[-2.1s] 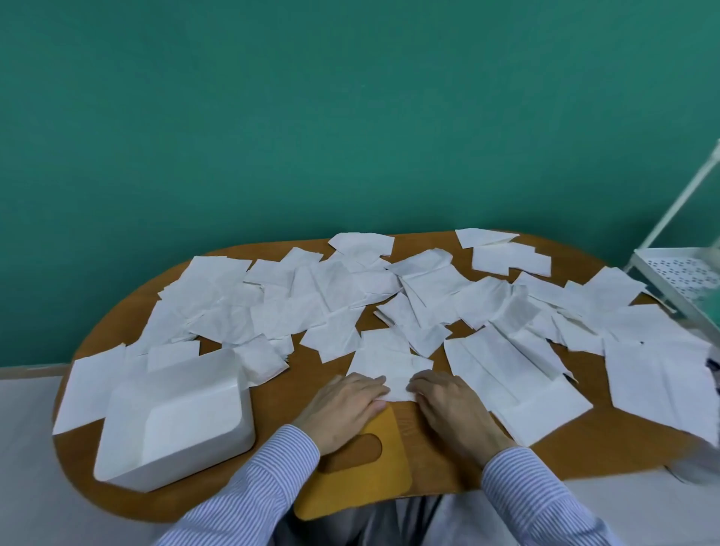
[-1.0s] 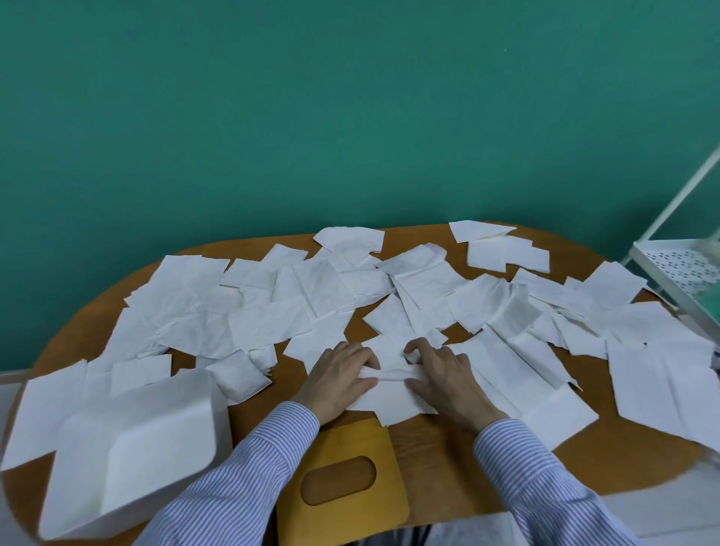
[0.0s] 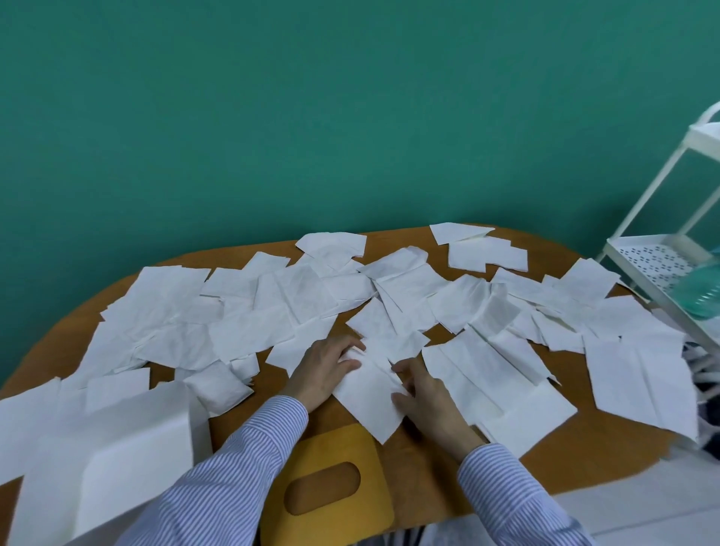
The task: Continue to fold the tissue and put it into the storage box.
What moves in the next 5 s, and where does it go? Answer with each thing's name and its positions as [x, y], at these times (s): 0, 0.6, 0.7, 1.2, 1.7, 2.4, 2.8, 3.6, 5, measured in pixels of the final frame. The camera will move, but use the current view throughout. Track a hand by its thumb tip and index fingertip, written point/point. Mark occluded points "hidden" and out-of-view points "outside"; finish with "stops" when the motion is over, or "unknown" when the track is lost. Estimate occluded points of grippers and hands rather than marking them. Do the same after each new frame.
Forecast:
white tissue: [371, 392] [378, 388] [380, 388] [379, 397] [378, 401] [378, 391] [357, 374] [171, 449] [132, 465]
left hand: [359, 359]/[364, 347] [365, 352]/[369, 339] [366, 354]/[370, 339] [362, 368]/[362, 357] [359, 366]/[358, 366] [351, 358]/[357, 357] [307, 348]/[324, 358] [60, 458]/[81, 455] [215, 420]/[219, 379]
right hand: [396, 388]/[392, 368] [408, 385]/[406, 366] [410, 383]/[407, 366] [402, 380]/[408, 370] [405, 384]/[403, 375] [406, 370]/[396, 364] [381, 350]/[366, 362] [157, 426]/[136, 448] [261, 402]/[251, 378]

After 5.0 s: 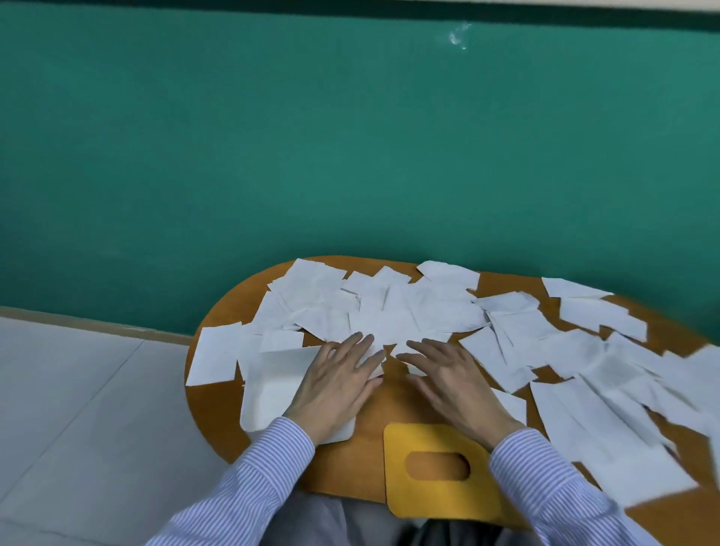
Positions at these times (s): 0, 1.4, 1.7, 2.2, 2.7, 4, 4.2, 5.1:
white tissue: [509, 406] [482, 388] [435, 377] [319, 391] [296, 402] [307, 399] stops
white tissue: [585, 419] [585, 419] [585, 419] [585, 419] [585, 419] [585, 419] [585, 419] [555, 433]
white tissue: [641, 475] [641, 475] [641, 475] [641, 475] [641, 475] [641, 475] [641, 475] [554, 497]
left hand: [377, 379]/[379, 350] [461, 364]/[476, 363] [405, 352]/[421, 346] [289, 371]/[304, 361] [269, 383]/[282, 376] [442, 380]/[439, 350] [503, 405]/[500, 376] [552, 466]/[559, 464]
right hand: [411, 376]/[402, 357] [506, 375]/[491, 377] [459, 351]/[443, 349] [355, 361]/[334, 358] [333, 373]/[314, 374] [457, 385]/[451, 355] [516, 423]/[512, 391] [592, 491]/[574, 475]

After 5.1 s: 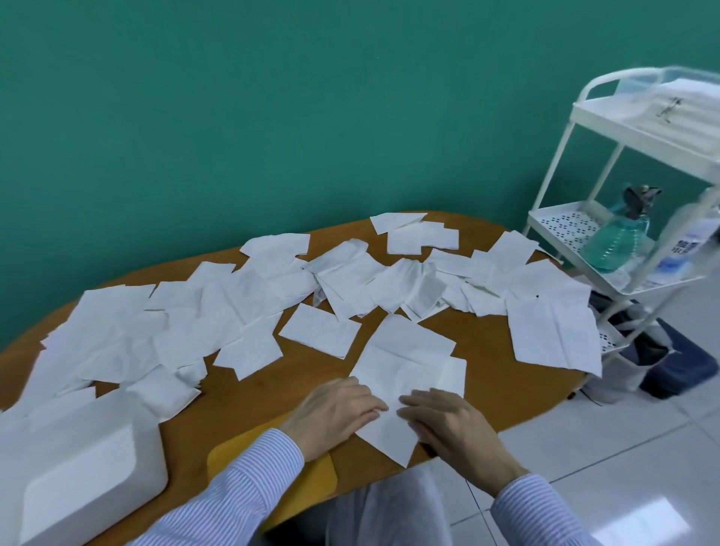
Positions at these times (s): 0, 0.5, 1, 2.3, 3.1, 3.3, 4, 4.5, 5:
white tissue: [399, 366] [398, 364] [399, 367] [406, 372] [395, 361] [396, 389] [395, 431] [394, 430] [368, 408]
left hand: [377, 412]/[385, 406] [371, 391]/[376, 381] [378, 404]/[380, 386] [383, 386]/[387, 375] [368, 352]/[375, 344] [364, 362]/[371, 356] [370, 390]/[374, 389] [367, 397]/[365, 397] [333, 388]/[344, 375]
right hand: [413, 419]/[400, 409] [418, 405]/[420, 404] [431, 397]/[428, 401] [425, 384]/[417, 376] [438, 370]/[425, 356] [432, 377]/[421, 376] [421, 404]/[421, 399] [417, 407]/[416, 403] [389, 387]/[387, 383]

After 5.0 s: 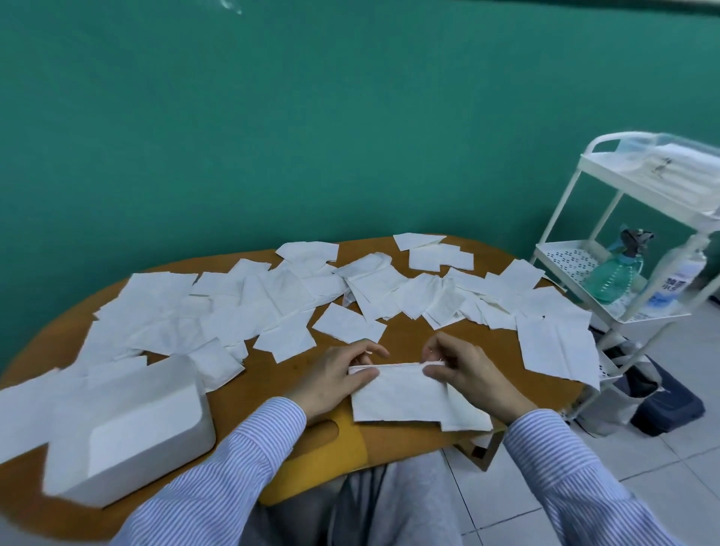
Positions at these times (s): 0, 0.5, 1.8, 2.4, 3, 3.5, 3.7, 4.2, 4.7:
white tissue: [399, 393] [249, 388] [157, 421] [145, 428] stops
white tissue: [464, 410] [464, 410] [464, 410] [464, 410] [451, 387] [431, 403] [431, 412] [422, 413] [424, 408]
left hand: [376, 367]/[386, 357] [206, 361]/[205, 329] [122, 409]/[131, 388] [307, 385]/[307, 364] [435, 394]/[448, 371] [415, 411]/[422, 395] [414, 408]/[416, 400] [405, 402]/[413, 390] [398, 378]/[410, 382]
right hand: [425, 370]/[426, 364] [285, 351]/[272, 361] [166, 396]/[154, 387] [335, 388]/[320, 362] [456, 406]/[452, 380] [460, 413]/[441, 393] [454, 408]/[444, 383] [438, 407]/[433, 388] [446, 382]/[443, 385]

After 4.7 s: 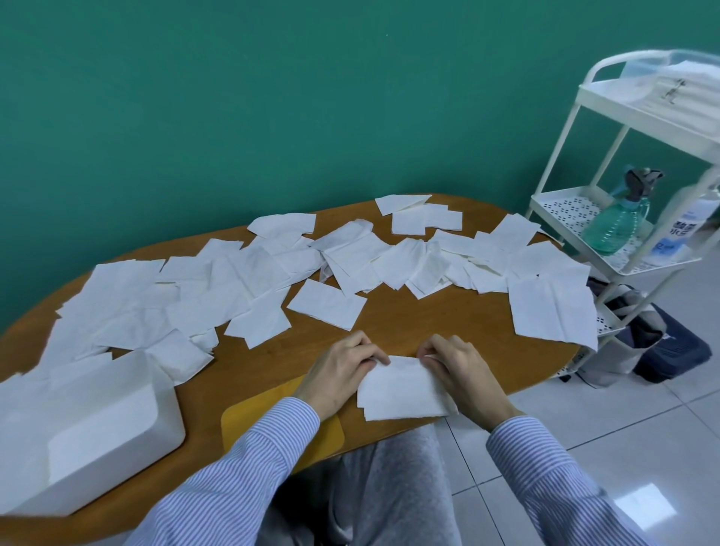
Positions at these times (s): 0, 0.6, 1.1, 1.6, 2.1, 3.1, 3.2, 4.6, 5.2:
white tissue: [403, 386] [409, 377] [404, 393] [405, 393] [404, 398] [394, 397] [392, 392] [156, 371] [130, 412]
left hand: [374, 357]/[387, 360] [374, 354]/[390, 350] [381, 377]/[393, 370] [381, 379]/[393, 368] [378, 381]/[394, 377] [362, 372]/[379, 372] [359, 366]/[376, 366] [63, 399]/[64, 372] [22, 439]/[37, 425]
right hand: [425, 357]/[422, 361] [437, 349]/[423, 344] [425, 376]/[417, 363] [424, 376]/[414, 357] [421, 379]/[415, 373] [412, 371]/[403, 368] [411, 375]/[402, 358] [172, 361]/[151, 356] [132, 394]/[114, 392]

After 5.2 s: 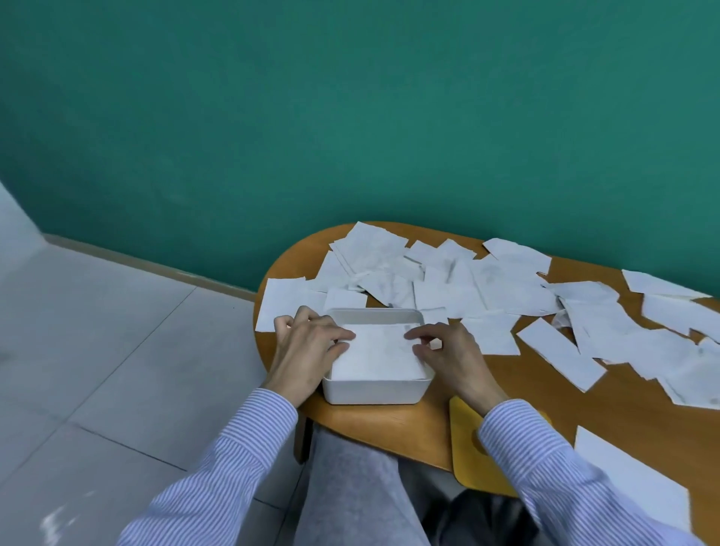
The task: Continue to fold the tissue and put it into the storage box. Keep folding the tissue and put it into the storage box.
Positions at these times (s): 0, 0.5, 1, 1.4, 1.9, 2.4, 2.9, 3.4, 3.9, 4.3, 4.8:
white tissue: [377, 352] [375, 358] [347, 357] [347, 357] [347, 357] [347, 357] [347, 357] hidden hidden hidden hidden
white tissue: [636, 478] [636, 478] [636, 478] [615, 479] [619, 486] [632, 450] [506, 356] [382, 354] [379, 358] [426, 362] [426, 362]
left hand: [349, 336]/[354, 331] [356, 348]/[357, 332] [483, 364]/[480, 346] [607, 440]/[610, 429] [619, 473]/[635, 471] [608, 423]/[628, 424] [469, 337]/[481, 319] [351, 339]/[358, 322] [354, 348]/[359, 333] [422, 345]/[423, 324] [562, 368]/[561, 343]
right hand: [415, 345]/[405, 336] [410, 348]/[404, 334] [514, 376]/[506, 362] [656, 467]/[641, 451] [660, 502]/[646, 477] [676, 457]/[660, 441] [541, 352]/[530, 338] [418, 344]/[405, 332] [409, 350]/[397, 340] [453, 346]/[442, 330] [587, 386]/[574, 366]

